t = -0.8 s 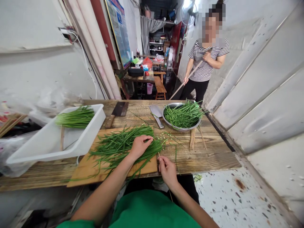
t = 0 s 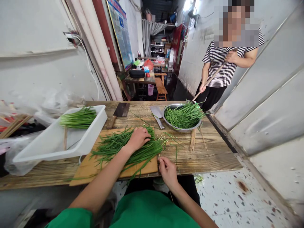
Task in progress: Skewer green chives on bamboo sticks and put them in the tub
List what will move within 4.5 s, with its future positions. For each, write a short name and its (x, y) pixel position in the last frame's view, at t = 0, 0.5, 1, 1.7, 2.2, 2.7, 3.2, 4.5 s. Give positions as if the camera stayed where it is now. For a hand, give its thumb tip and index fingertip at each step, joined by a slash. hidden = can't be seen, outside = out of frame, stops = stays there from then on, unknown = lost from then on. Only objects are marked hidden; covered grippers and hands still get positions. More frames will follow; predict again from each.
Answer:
left hand: (150, 140)/(150, 138) (152, 140)/(153, 140) (153, 140)/(154, 140) (154, 141)/(155, 142) (147, 135)/(148, 135) (146, 136)/(146, 136) (148, 134)/(147, 135) (149, 134)/(150, 133)

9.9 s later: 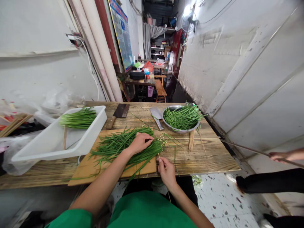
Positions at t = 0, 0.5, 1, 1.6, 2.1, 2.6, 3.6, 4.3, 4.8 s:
left hand: (152, 140)/(154, 141) (151, 141)/(154, 141) (149, 138)/(148, 138) (150, 137)/(151, 137) (151, 134)/(153, 133) (136, 121)/(137, 116) (153, 140)/(155, 140) (153, 142)/(155, 142) (152, 140)/(154, 139)

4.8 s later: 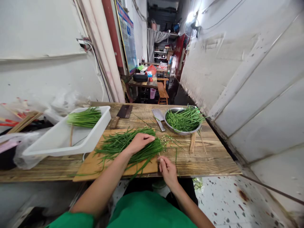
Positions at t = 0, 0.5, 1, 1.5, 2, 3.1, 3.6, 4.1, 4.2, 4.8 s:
bamboo skewer: (161, 160) (157, 158) (165, 142) (152, 154) (153, 155) (151, 152) (152, 148) (161, 171) (162, 170) (162, 169)
bunch of green chives: (145, 152) (140, 150) (145, 134) (134, 146) (137, 146) (133, 149) (135, 143) (139, 163) (140, 162) (145, 161)
left hand: (154, 139)/(156, 138) (151, 140)/(151, 140) (138, 150)/(141, 149) (128, 151)/(135, 132) (139, 151)/(142, 150) (135, 140)/(134, 141) (132, 156)/(135, 152) (127, 152)/(128, 149) (135, 146)/(135, 144) (151, 138)/(152, 139)
right hand: (162, 159)/(157, 160) (157, 157)/(153, 158) (165, 141)/(160, 142) (152, 157)/(146, 154) (154, 157)/(147, 157) (151, 153)/(149, 161) (152, 150)/(147, 153) (161, 170)/(157, 172) (161, 169)/(158, 171) (161, 166)/(158, 170)

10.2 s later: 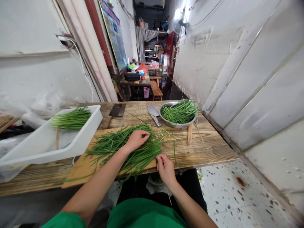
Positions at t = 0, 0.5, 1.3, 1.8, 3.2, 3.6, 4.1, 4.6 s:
left hand: (149, 136)/(151, 136) (151, 138)/(152, 139) (146, 138)/(147, 139) (147, 137)/(148, 137) (152, 142)/(153, 145) (148, 136)/(148, 136) (150, 134)/(151, 132) (151, 137)/(152, 139)

